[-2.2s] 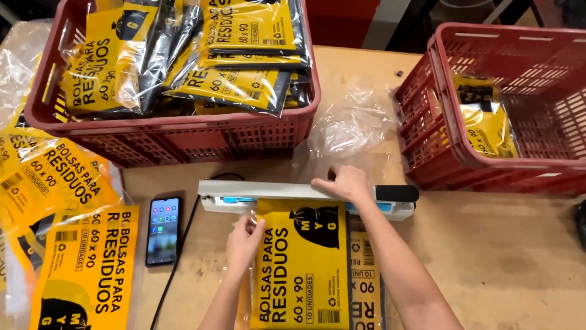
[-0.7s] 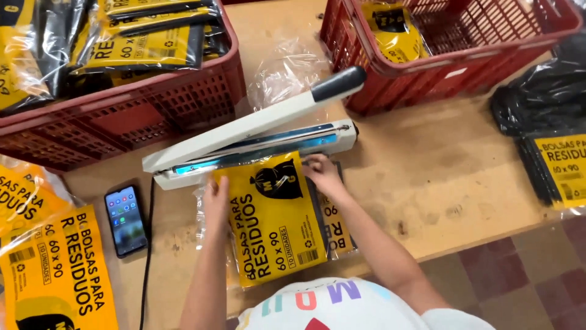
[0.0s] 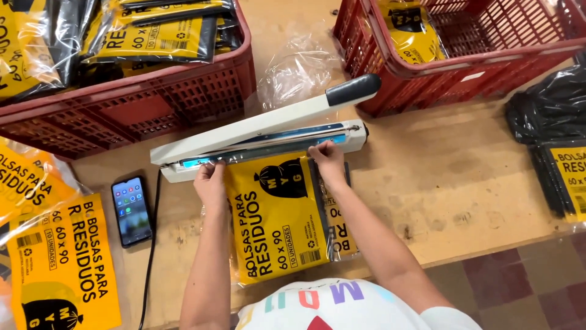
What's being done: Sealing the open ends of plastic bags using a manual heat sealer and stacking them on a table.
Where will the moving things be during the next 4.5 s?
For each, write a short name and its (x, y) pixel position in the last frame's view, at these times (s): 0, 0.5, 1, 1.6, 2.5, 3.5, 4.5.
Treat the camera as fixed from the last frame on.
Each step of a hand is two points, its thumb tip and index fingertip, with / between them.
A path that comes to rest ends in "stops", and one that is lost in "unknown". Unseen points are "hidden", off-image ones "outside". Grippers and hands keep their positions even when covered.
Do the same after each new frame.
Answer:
yellow trash bag pack: (277, 216) (279, 222) (399, 214) (416, 206) stops
yellow trash bag pack: (167, 6) (167, 6) outside outside (272, 228) (271, 207) (264, 196)
left hand: (224, 166)/(224, 170) (223, 163)/(214, 158) (165, 17)/(170, 11) (180, 35)/(184, 26) (224, 189)/(216, 191) (212, 164)/(214, 166) (239, 184)/(234, 190)
right hand: (309, 148)/(311, 151) (307, 184)/(322, 161) (431, 180)/(445, 168) (324, 183)/(308, 181) (309, 162)/(308, 159) (257, 93)/(263, 91) (260, 131)/(278, 125)

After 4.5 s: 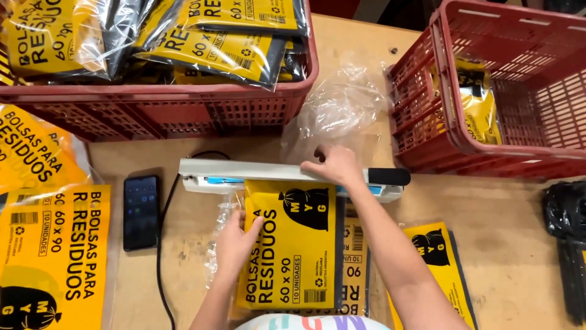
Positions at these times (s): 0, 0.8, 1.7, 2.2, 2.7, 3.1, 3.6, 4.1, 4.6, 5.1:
white manual heat sealer: (293, 176) (298, 186) (311, 214) (311, 214) (311, 214) (311, 214) (311, 214) (311, 214) (308, 212) (300, 192)
yellow trash bag pack: (291, 244) (291, 249) (362, 268) (433, 274) stops
yellow trash bag pack: (247, 13) (247, 13) (247, 13) outside (246, 5) (246, 221) (283, 311) (298, 284) (297, 272) (295, 267)
left hand: (264, 218)/(256, 220) (260, 226)/(254, 222) (281, 231)/(276, 233) (259, 30)/(258, 14) (254, 33)/(254, 29) (227, 247)/(246, 235) (230, 252)/(224, 233) (251, 209)/(253, 210) (246, 199)/(246, 197) (245, 198)/(246, 200)
right hand: (298, 166)/(316, 160) (316, 164)/(320, 159) (411, 254)/(417, 244) unknown

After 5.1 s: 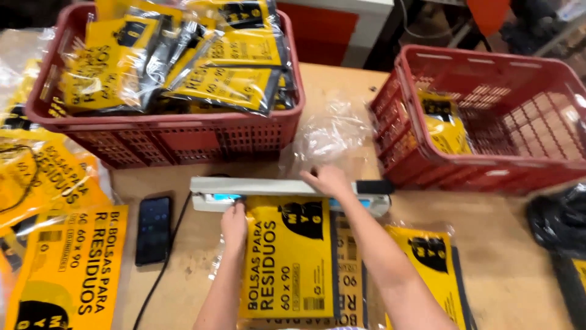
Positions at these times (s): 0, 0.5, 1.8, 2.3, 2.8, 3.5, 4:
yellow trash bag pack: (288, 257) (288, 254) (290, 254) (401, 261) (430, 254) (429, 275) (429, 275)
yellow trash bag pack: (112, 60) (112, 60) (112, 60) (112, 60) (116, 49) (290, 257) (294, 275)
left hand: (245, 203)/(246, 208) (265, 227)/(263, 237) (267, 244)/(268, 239) (224, 160)/(221, 156) (121, 78)/(120, 73) outside/(303, 290) (256, 253)/(251, 248)
right hand: (298, 174)/(312, 180) (296, 177)/(314, 184) (338, 224)/(348, 208) (438, 271)/(437, 264) (419, 260)/(418, 257) (333, 240)/(328, 236) (345, 235)/(341, 229)

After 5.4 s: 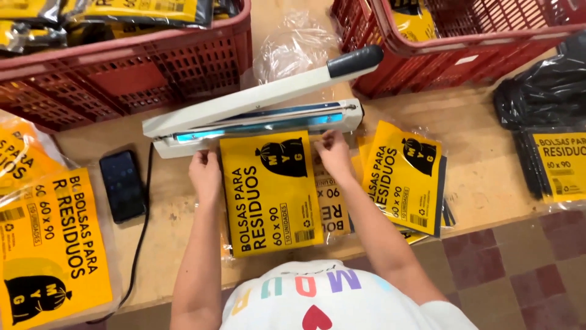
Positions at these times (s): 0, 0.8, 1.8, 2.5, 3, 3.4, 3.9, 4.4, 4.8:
white manual heat sealer: (258, 107) (254, 116) (265, 119) (258, 114) (260, 108) (260, 108) (260, 108) (259, 113) (256, 122)
yellow trash bag pack: (270, 192) (269, 186) (266, 177) (270, 183) (282, 191) (282, 196) (277, 188) (270, 184) (270, 184)
left hand: (217, 153)/(219, 153) (209, 143)/(211, 143) (240, 162)/(231, 168) (242, 177)/(228, 175) (249, 187)/(249, 183) (234, 148)/(235, 143) (221, 149)/(221, 151) (213, 142)/(206, 147) (213, 145)/(207, 147)
right hand: (315, 143)/(323, 138) (256, 91)/(273, 95) (259, 96)/(271, 98) (273, 84)/(270, 79) (313, 164)/(316, 155) (315, 132)/(312, 131) (310, 124)/(311, 122) (261, 75)/(275, 72) (265, 89)/(280, 96)

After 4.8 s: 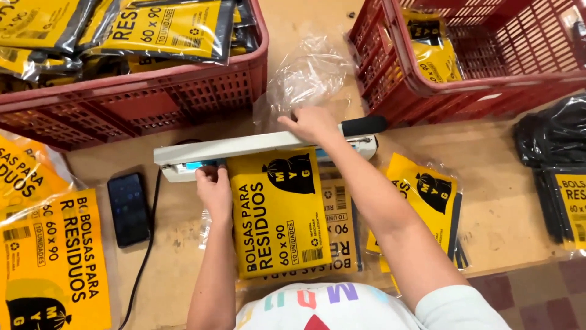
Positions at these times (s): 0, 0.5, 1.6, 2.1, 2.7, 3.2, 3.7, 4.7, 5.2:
white manual heat sealer: (267, 148) (270, 139) (277, 141) (277, 141) (277, 141) (272, 140) (270, 148) (272, 149) (271, 144)
left hand: (223, 170)/(216, 171) (235, 190)/(219, 187) (248, 223)/(241, 225) (249, 220)/(241, 220) (239, 205)/(234, 206) (233, 174)/(232, 172) (238, 178)/(239, 184) (254, 196)/(247, 197) (257, 196)/(250, 194)

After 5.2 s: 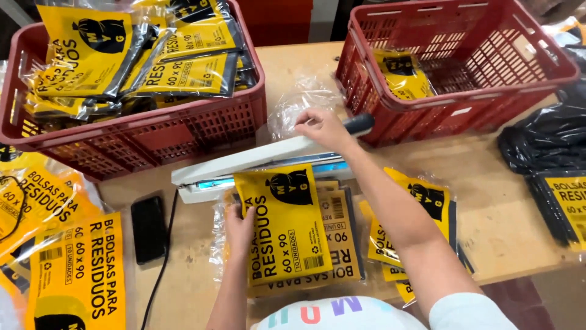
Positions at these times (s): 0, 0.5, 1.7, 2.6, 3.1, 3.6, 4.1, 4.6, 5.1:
yellow trash bag pack: (282, 224) (276, 240) (287, 253) (290, 247) (294, 234) (288, 252) (292, 246) (292, 234) (278, 230)
left hand: (257, 208)/(252, 208) (248, 236)/(245, 232) (233, 211)/(239, 211) (247, 241)/(254, 243) (246, 224)/(256, 231) (242, 218)/(240, 221) (256, 224)/(250, 223) (247, 209)/(240, 209) (230, 192)/(231, 192)
right hand: (294, 132)/(294, 126) (306, 186)/(303, 184) (321, 194)/(323, 189) (324, 191)/(324, 196) (333, 172)/(333, 175) (312, 209)/(321, 194) (322, 207)/(332, 192) (317, 187)/(329, 173) (270, 139)/(290, 140)

